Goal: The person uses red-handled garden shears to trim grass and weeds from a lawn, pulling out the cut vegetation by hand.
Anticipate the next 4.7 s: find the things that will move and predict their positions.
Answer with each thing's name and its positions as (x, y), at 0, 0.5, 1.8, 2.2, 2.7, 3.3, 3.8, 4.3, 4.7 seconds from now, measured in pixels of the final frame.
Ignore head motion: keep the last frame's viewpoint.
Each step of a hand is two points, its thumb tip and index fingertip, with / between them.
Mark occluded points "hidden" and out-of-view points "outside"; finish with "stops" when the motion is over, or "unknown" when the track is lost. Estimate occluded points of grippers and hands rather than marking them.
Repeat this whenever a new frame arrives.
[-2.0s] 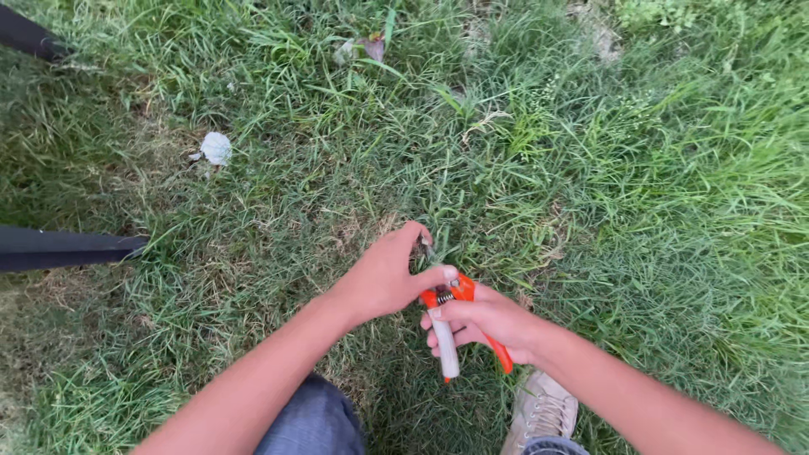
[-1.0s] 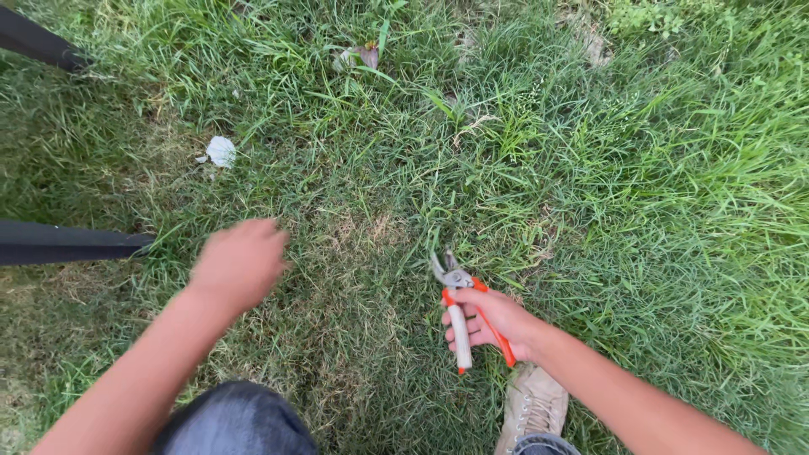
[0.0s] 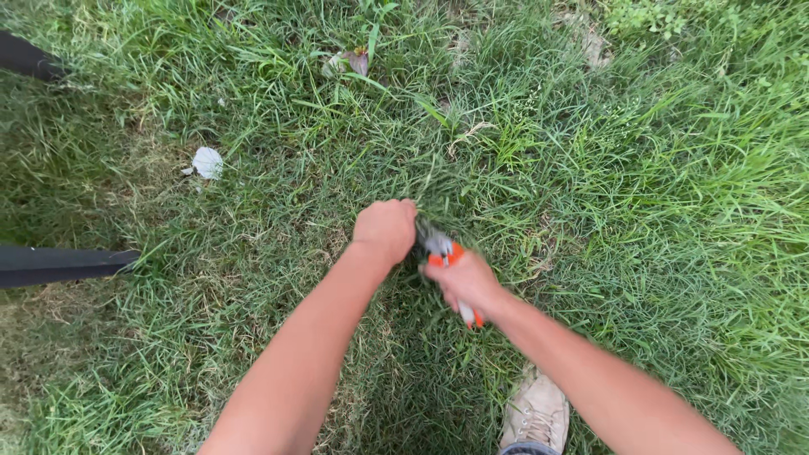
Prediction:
red-handled garden shears: (447, 263) (429, 242) (432, 245) (418, 252) (429, 243) (397, 229) (395, 237) (400, 269) (391, 284)
small tuft of grass: (412, 206) (405, 205) (340, 249) hidden hidden hidden hidden hidden hidden
small tuft of grass: hidden hidden hidden hidden hidden (369, 195) (373, 206) (345, 238) (135, 330)
left hand: (406, 217)/(403, 223) (400, 218)/(397, 222) (318, 251)/(311, 271) (146, 320)/(139, 307) (316, 237)/(307, 253) (374, 216)/(378, 230) (365, 213)/(370, 222) (327, 249)/(325, 258) (101, 349)/(89, 359)
right hand: (427, 272)/(436, 280) (403, 248)/(411, 247) (411, 238)/(412, 250) (401, 248)/(397, 260) (415, 229)/(415, 256) (394, 194)/(388, 232) (387, 196)/(382, 232) (409, 235)/(388, 281) (394, 246)/(378, 291)

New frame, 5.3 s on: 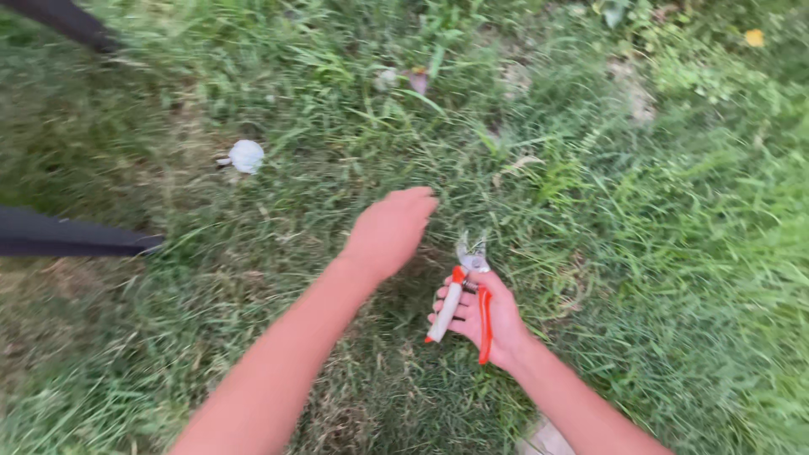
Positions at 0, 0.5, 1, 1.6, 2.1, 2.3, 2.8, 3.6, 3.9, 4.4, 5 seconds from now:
red-handled garden shears: (469, 284) (501, 300) (474, 216) (477, 235) (457, 219) (450, 220) (445, 215) (514, 220) (462, 160) (448, 221) (439, 213)
bunch of long grass and weeds: hidden hidden hidden hidden (439, 173) (437, 174) (439, 162) (429, 176) (421, 173) (394, 187) (380, 219)
left hand: (412, 223)/(427, 217) (454, 183)/(446, 213) (425, 185)/(418, 198) (422, 173)/(406, 189) (435, 172)/(417, 192) (432, 175)/(415, 193) (441, 169)/(426, 190) (407, 179)/(393, 202) (417, 191)/(403, 211) (380, 223)/(368, 237) (351, 244)/(339, 261)
right hand: (471, 274)/(445, 283) (502, 289)/(477, 297) (461, 202)/(458, 219) (465, 216)/(457, 245) (464, 185)/(439, 222) (456, 188)/(434, 223) (450, 179)/(422, 215) (497, 201)/(505, 227) (439, 168)/(450, 170) (420, 227)/(431, 234) (409, 232)/(425, 237)

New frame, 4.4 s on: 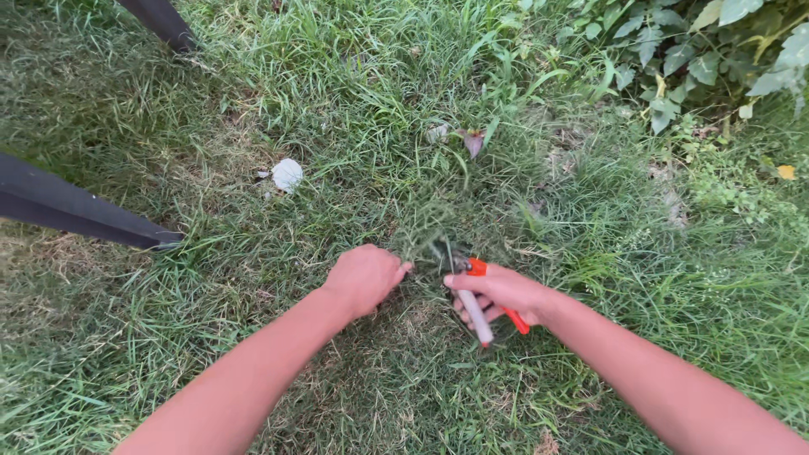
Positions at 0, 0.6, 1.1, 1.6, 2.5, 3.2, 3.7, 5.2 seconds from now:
red-handled garden shears: (474, 283) (467, 272) (420, 368) (476, 324) (478, 296) (454, 301) (453, 314) (375, 372)
bunch of long grass and weeds: (426, 236) (404, 265) (301, 312) hidden hidden hidden hidden hidden
left hand: (405, 269)/(387, 281) (370, 284)/(351, 299) (260, 315)/(255, 302) unknown
right hand: (446, 282)/(453, 293) (433, 286)/(447, 294) (403, 410)/(413, 384) (458, 342)/(454, 336) (486, 265)/(456, 304) (463, 268)/(436, 307) (472, 280)/(451, 317) (371, 387)/(380, 382)

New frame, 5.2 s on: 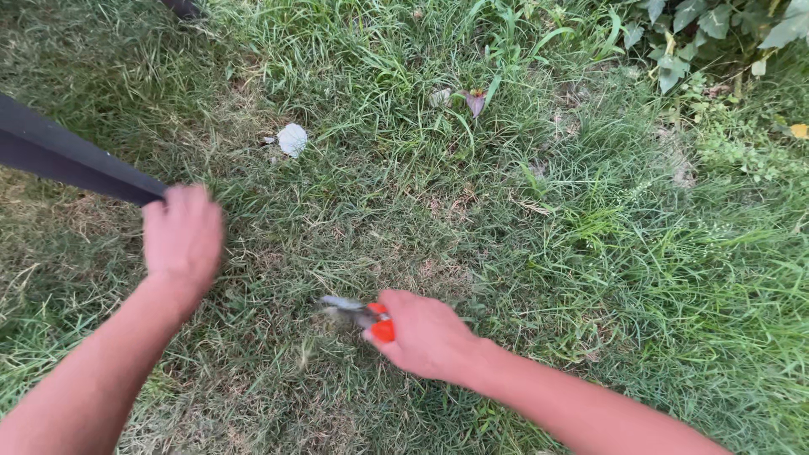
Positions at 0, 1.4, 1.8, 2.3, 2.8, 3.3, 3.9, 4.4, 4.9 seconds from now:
red-handled garden shears: (375, 321) (471, 295) (467, 291) (475, 290) (441, 259) (440, 298) (438, 374) (462, 367) (430, 383)
left hand: (205, 229)/(199, 216) (155, 171)/(175, 183) (57, 317)/(47, 336) (442, 241)/(425, 216) (427, 222)/(415, 227) (354, 172)/(352, 196) (354, 192)/(349, 218) (342, 284)/(350, 276) (379, 306)/(395, 283)
right hand: (371, 334)/(380, 330) (481, 263)/(447, 303) (476, 261)/(444, 301) (465, 272)/(454, 302) (417, 255)/(423, 274) (421, 293)/(418, 305) (409, 385)/(419, 397) (447, 346)/(445, 387) (423, 340)/(431, 397)

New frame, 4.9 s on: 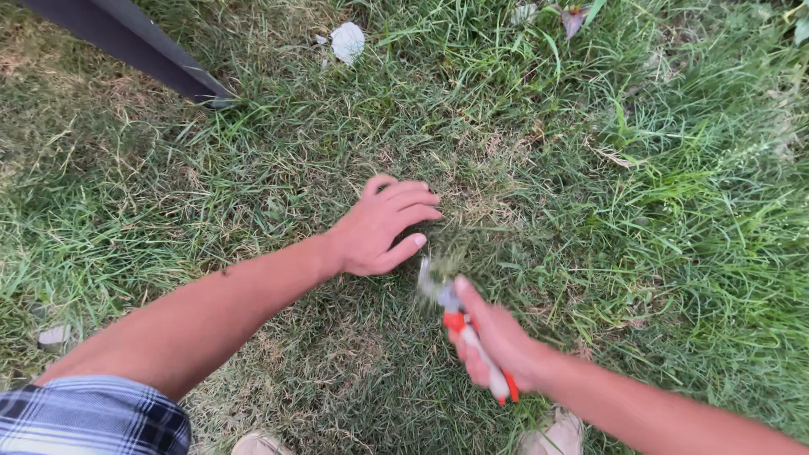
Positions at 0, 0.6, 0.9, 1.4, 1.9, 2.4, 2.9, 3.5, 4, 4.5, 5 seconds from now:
red-handled garden shears: (461, 322) (499, 338) (509, 377) (509, 335) (483, 341) (470, 371) (490, 336) (550, 397) (516, 318) (511, 354) (517, 382)
left hand: (422, 238)/(439, 218) (424, 268)/(428, 260) (438, 244)/(422, 231) (447, 229)/(396, 147) (439, 228)/(389, 148) (446, 227)/(386, 150) (439, 230)/(388, 148) (442, 225)/(392, 146) (436, 215)/(401, 147) (524, 319)/(507, 306) (216, 187)/(207, 173)
right hand: (460, 280)/(461, 336) (476, 323)/(474, 348) (477, 363)/(486, 396) (489, 311)/(481, 339) (477, 316)/(457, 328) (450, 336)/(445, 355) (473, 303)/(465, 336) (591, 355)/(518, 376) (545, 289)/(501, 323) (533, 322)/(481, 355) (528, 356)/(491, 386)

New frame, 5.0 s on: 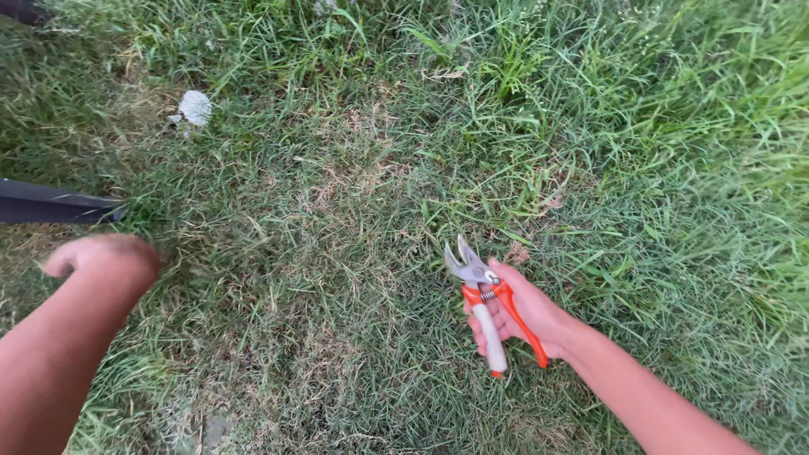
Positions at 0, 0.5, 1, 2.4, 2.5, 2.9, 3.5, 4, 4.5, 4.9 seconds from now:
red-handled garden shears: (488, 296) (475, 273) (472, 269) (447, 277) (445, 268) (450, 259) (434, 250) (441, 337) (382, 401) (421, 355)
handful of grass blades: hidden (468, 190) (440, 192) (428, 195) (436, 206) (435, 199) (432, 203) (375, 181) (147, 226) hidden
left hand: (152, 266)/(143, 260) (470, 202)/(447, 191) (434, 192)/(422, 196) (425, 217)/(420, 219) (430, 218)/(420, 220) (424, 212)/(414, 216) (431, 216)/(417, 223) (371, 183)/(352, 213) (134, 250)/(113, 240) (414, 336)/(415, 317)
right hand: (486, 268)/(468, 311) (455, 273)/(450, 277) (440, 271)/(455, 284) (418, 281)/(419, 287) (414, 268)/(416, 274) (421, 258)/(434, 270) (407, 253)/(414, 256) (408, 340)/(416, 353) (378, 412)/(392, 402) (402, 361)/(419, 384)

